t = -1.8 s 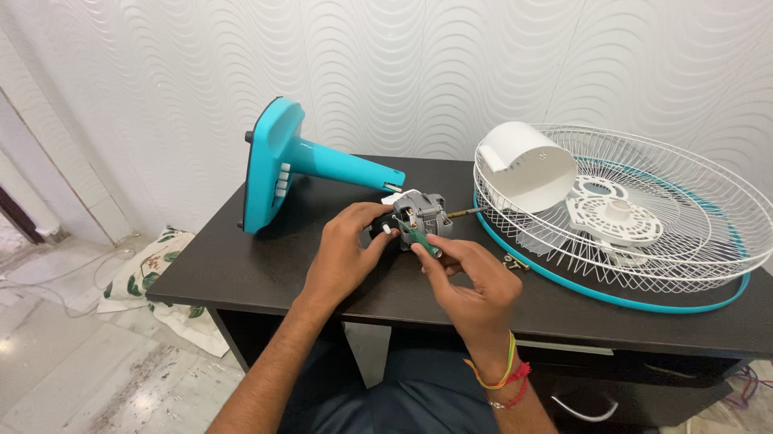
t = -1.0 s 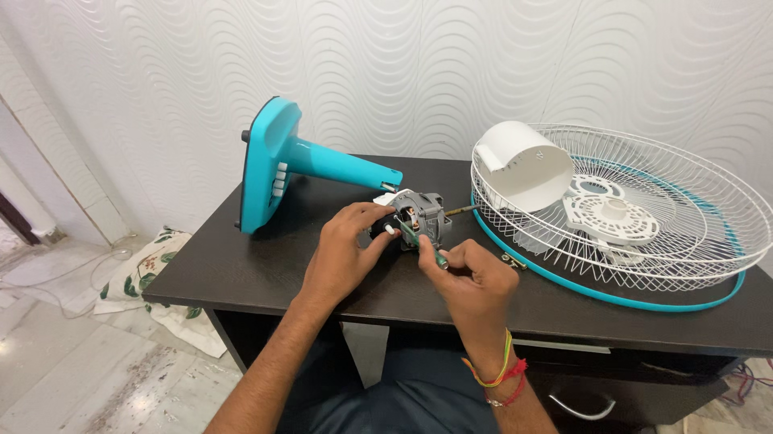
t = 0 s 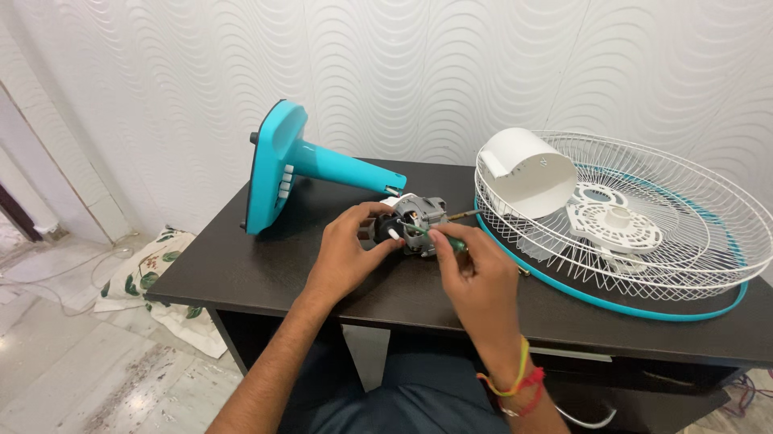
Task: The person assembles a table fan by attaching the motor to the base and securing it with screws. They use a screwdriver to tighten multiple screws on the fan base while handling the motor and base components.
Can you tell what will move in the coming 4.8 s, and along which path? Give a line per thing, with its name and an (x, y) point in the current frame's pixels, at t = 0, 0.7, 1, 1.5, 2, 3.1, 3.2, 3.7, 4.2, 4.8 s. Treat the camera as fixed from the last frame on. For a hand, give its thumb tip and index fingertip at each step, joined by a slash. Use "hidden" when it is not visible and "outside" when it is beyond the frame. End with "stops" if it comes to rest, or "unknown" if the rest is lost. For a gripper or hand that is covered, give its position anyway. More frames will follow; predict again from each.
green-handled screwdriver: (431, 234) (438, 238) (437, 242) (443, 242) (446, 235) (449, 249) (450, 249) (436, 238) (414, 236) (449, 207)
grey fan motor: (413, 222) (415, 224) (415, 225) (415, 224) (415, 226) (417, 226) (416, 226) (412, 225) (412, 223) (424, 202)
turquoise fan base with black underside: (280, 168) (280, 168) (280, 168) (280, 168) (280, 168) (280, 168) (280, 168) (280, 168) (282, 165) (271, 180)
left hand: (402, 246)/(391, 211) (405, 249)/(390, 221) (406, 249)/(394, 218) (406, 252)/(392, 221) (407, 249)/(392, 220) (376, 233)/(392, 215) (373, 232)/(383, 222) (363, 214)/(368, 200) (287, 209)/(236, 167) (299, 242)/(242, 188)
right hand: (433, 237)/(437, 225) (437, 236)/(441, 231) (427, 250)/(434, 236) (431, 237)/(438, 249) (431, 242)/(442, 229) (442, 239)/(439, 260) (448, 244)/(439, 262) (415, 246)/(425, 239) (392, 234)/(403, 229) (450, 215)/(440, 206)

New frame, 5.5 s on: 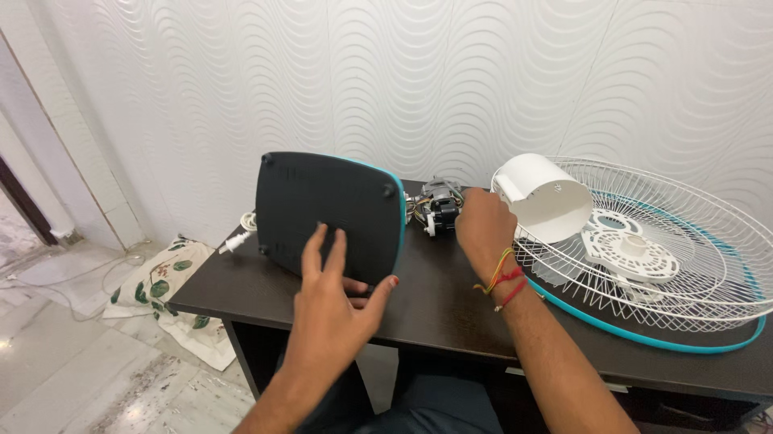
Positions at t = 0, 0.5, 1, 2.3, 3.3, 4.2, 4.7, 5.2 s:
green-handled screwdriver: (458, 213) (455, 203) hidden hidden hidden (457, 180) (457, 187) (473, 174)
grey fan motor: (440, 205) (442, 193) (445, 187) (415, 180) (413, 185) (365, 170) (361, 166) (357, 162)
turquoise fan base with black underside: (330, 218) (342, 229) (360, 240) (395, 261) (406, 270) (383, 247) (376, 240) (382, 238)
left hand: (393, 282)/(338, 228) (252, 189)/(191, 164) (316, 199)/(307, 200) (373, 200)/(375, 183) (395, 212)/(393, 203) (359, 194)/(346, 195) (350, 193)/(341, 183) (301, 183)/(314, 188)
right hand: (471, 208)/(466, 205) (426, 211)/(445, 181) (438, 210)/(449, 179) (446, 226)/(452, 210) (453, 233)/(454, 228) (446, 189)/(441, 192) (449, 181)/(450, 190) (464, 168)/(469, 168)

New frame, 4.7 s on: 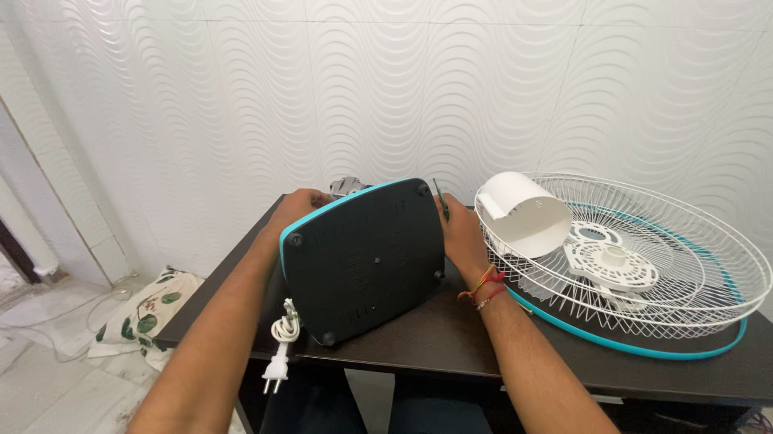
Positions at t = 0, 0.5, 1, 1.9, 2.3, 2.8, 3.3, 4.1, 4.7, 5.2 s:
green-handled screwdriver: (442, 204) (456, 191) (420, 200) (333, 257) (332, 255) (338, 248) (335, 239) (328, 233) (339, 228) (330, 239)
turquoise fan base with black underside: (366, 259) (369, 258) (372, 257) (371, 250) stops
left hand: (338, 214)/(329, 203) (287, 208)/(301, 212) (328, 258)/(306, 216) (315, 243)/(312, 203) (339, 240)/(326, 203) (340, 235)/(327, 200) (334, 230)/(329, 195) (345, 227)/(329, 198) (345, 229)/(328, 202) (346, 228)/(321, 193)
right hand: (434, 198)/(435, 206) (447, 185)/(452, 185) (412, 200)/(418, 193) (321, 258)/(339, 263) (322, 254)/(333, 260) (327, 243)/(337, 250) (330, 241)/(322, 230) (335, 246)/(359, 230) (361, 228)/(370, 224) (326, 254)/(344, 247)

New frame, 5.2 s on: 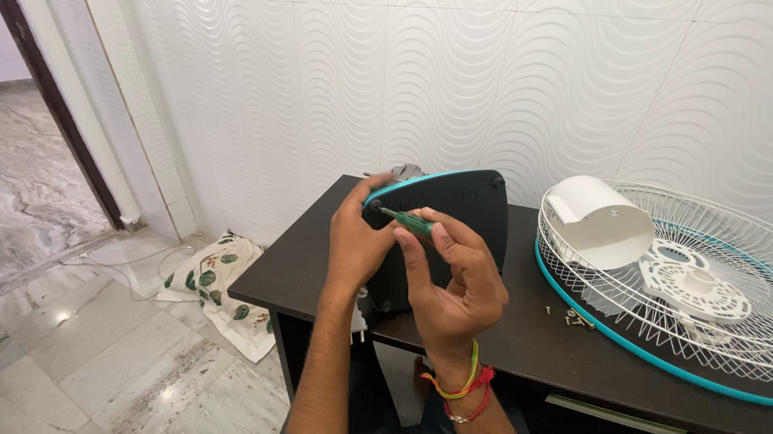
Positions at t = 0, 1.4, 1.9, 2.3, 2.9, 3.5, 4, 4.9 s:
green-handled screwdriver: (413, 223) (408, 221) (405, 188) (404, 211) (409, 214) stops
turquoise fan base with black underside: (436, 240) (429, 236) (421, 234) (429, 233) stops
left hand: (416, 216)/(395, 178) (402, 241)/(381, 234) (389, 204)/(364, 218) (402, 222)/(379, 210) (402, 226)/(387, 213) (398, 228)/(381, 213) (400, 227)/(383, 220) (401, 229)/(383, 219)
right hand: (406, 237)/(427, 233) (414, 232)/(436, 227) (414, 189)/(434, 181) (402, 216)/(420, 202) (411, 228)/(426, 212) (413, 230)/(417, 217) (415, 230)/(433, 243) (419, 232)/(433, 231)

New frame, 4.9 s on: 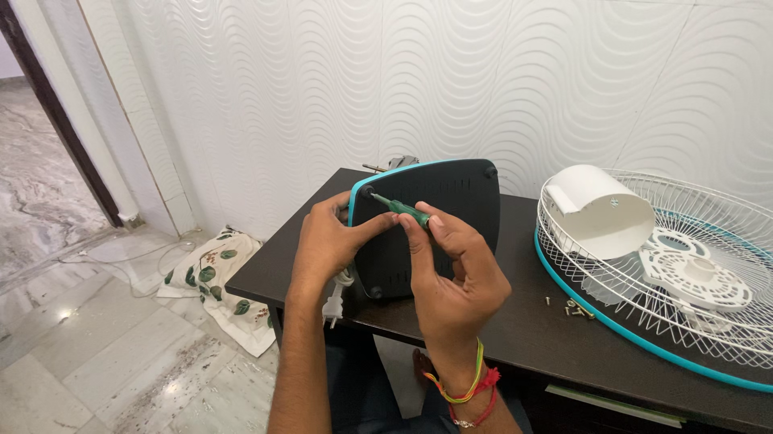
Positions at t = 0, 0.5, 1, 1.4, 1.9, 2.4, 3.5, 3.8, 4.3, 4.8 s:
right hand: (413, 223)/(426, 223) (426, 218)/(439, 220) (415, 225)/(430, 216) (411, 222)/(422, 221) (412, 224)/(419, 208) (404, 222)/(422, 213) (419, 218)/(427, 208) (417, 218)/(428, 198) (430, 217)/(453, 197) (428, 220)/(454, 198)

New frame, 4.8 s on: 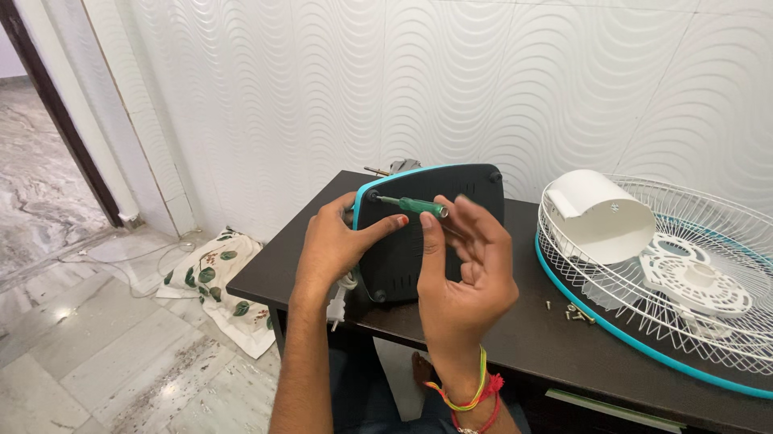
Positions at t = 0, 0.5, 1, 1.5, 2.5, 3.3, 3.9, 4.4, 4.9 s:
left hand: (404, 225)/(380, 212) (403, 225)/(382, 210) (403, 224)/(381, 212) (402, 224)/(382, 212) (403, 224)/(381, 210) (401, 225)/(379, 209) (403, 223)/(380, 207) (402, 224)/(376, 209) (378, 215)/(369, 181)
right hand: (430, 222)/(456, 201) (424, 216)/(438, 220) (430, 218)/(441, 213) (424, 221)/(431, 219) (421, 222)/(430, 221) (422, 221)/(428, 213) (427, 219)/(441, 196) (430, 219)/(443, 200) (420, 218)/(432, 200)

